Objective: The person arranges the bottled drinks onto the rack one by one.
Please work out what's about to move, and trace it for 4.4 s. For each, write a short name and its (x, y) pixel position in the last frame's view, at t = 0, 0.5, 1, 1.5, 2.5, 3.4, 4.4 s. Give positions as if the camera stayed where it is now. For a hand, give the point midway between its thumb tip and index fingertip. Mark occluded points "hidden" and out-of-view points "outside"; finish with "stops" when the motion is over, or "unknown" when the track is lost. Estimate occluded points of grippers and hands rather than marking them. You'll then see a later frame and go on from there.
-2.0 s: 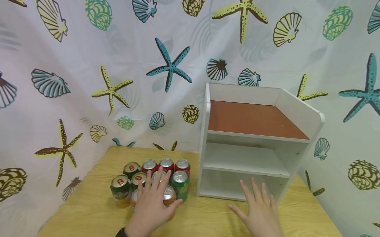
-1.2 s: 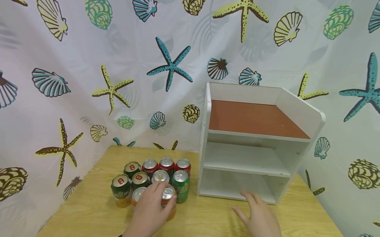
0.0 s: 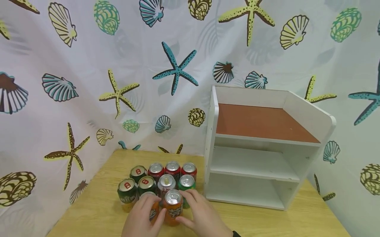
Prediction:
orange Fanta can: (173, 207) (172, 207) (173, 207) (180, 207) (219, 182) (235, 136) (235, 115)
left hand: (167, 201) (164, 203) (163, 203) (164, 202) (193, 179) (203, 170) (206, 162)
right hand: (179, 200) (171, 196) (171, 197) (177, 196) (213, 168) (230, 123) (230, 102)

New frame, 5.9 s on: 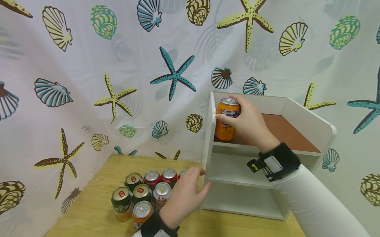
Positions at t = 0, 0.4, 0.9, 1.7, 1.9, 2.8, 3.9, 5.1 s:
left hand: (208, 176) (208, 177) (210, 180) (197, 187) (193, 190) (179, 201) (157, 212) (139, 205)
right hand: (222, 105) (225, 105) (233, 107) (226, 148) (213, 165) (186, 194) (159, 205) (144, 209)

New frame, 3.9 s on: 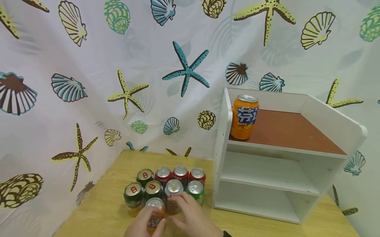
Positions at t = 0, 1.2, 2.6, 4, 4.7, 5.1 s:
orange Fanta can: (155, 215) (155, 215) (213, 188) (278, 127) (275, 123) (271, 122)
left hand: (169, 211) (151, 202) (164, 199) (173, 196) stops
right hand: (171, 204) (155, 206) (210, 176) (276, 114) (273, 110) (269, 109)

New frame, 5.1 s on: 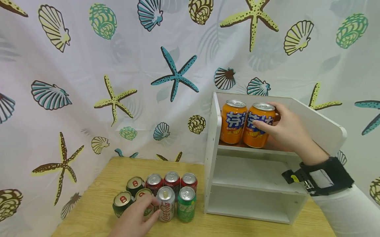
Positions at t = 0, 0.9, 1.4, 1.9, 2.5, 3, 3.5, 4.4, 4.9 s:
left hand: (165, 204) (165, 206) (163, 205) (155, 207) (144, 210) (139, 213) (133, 212) (129, 197) (131, 195)
right hand: (256, 113) (260, 113) (271, 127) (238, 166) (211, 190) (189, 197) (176, 198) (172, 205) (172, 206)

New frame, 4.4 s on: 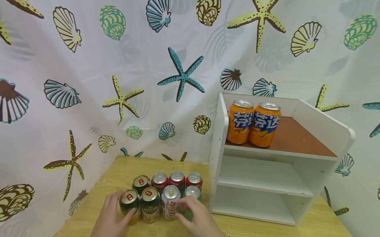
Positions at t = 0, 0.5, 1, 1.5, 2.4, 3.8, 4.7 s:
dark green and gold kvass can: (131, 206) (131, 206) (131, 206) (130, 208) (155, 214) (208, 217) (218, 214)
left hand: (135, 196) (137, 194) (139, 195) (139, 196) (165, 201) (214, 207) (215, 202)
right hand: (178, 204) (178, 205) (178, 205) (182, 204) (200, 202) (205, 210) (214, 205)

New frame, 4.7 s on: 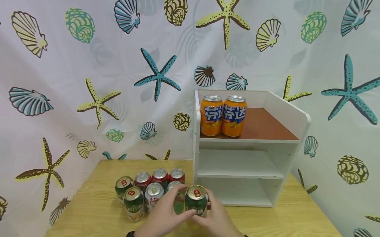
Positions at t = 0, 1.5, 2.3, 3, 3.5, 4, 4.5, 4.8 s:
dark green and gold kvass can: (196, 203) (244, 149) (259, 130) (260, 119) (257, 119) (256, 118) stops
left hand: (194, 193) (155, 195) (149, 196) (147, 197) (146, 197) (145, 197) (144, 197) (142, 196)
right hand: (194, 196) (241, 143) (255, 122) (256, 112) (253, 113) (252, 111) stops

